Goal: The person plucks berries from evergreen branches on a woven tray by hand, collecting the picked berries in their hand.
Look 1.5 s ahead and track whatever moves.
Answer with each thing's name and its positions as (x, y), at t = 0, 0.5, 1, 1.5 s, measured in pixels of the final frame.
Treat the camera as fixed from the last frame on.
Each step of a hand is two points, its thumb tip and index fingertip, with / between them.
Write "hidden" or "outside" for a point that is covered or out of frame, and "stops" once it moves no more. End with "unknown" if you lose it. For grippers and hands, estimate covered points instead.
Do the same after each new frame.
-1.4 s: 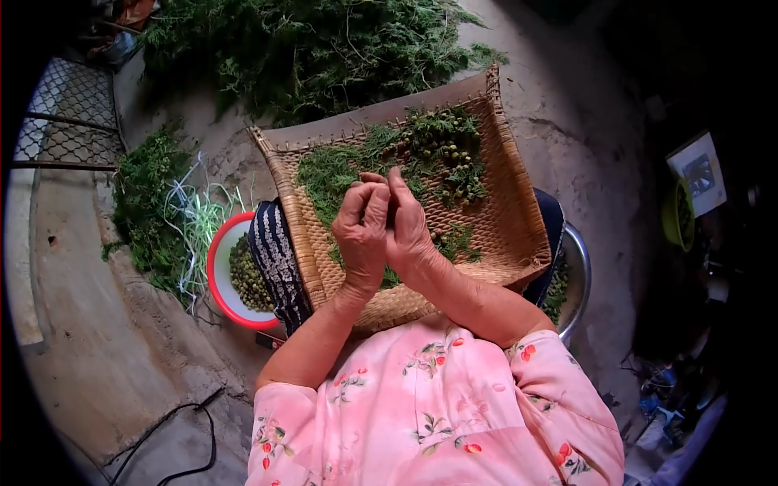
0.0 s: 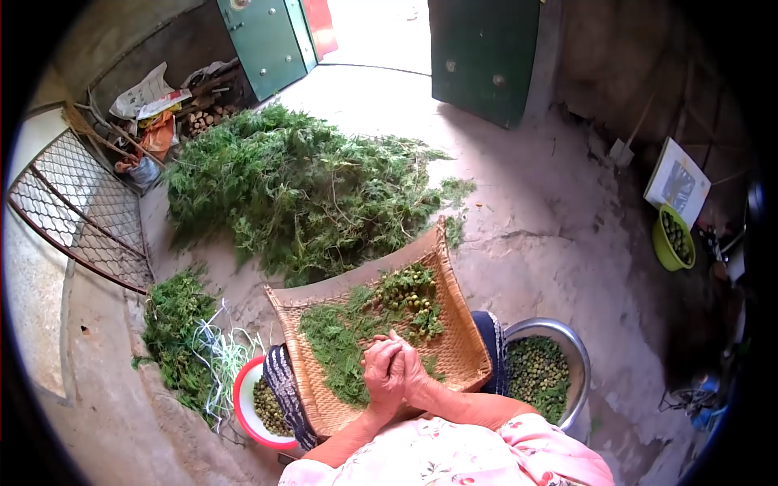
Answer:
handful of green berries: hidden hidden (454, 362) (535, 363)
left hand: (403, 353)/(400, 347) (438, 370)/(437, 358) (431, 393)/(429, 380) (428, 395)/(421, 390)
right hand: (396, 333)/(376, 341) (404, 340)/(389, 350) (459, 332)/(447, 346) (537, 354)/(541, 347)

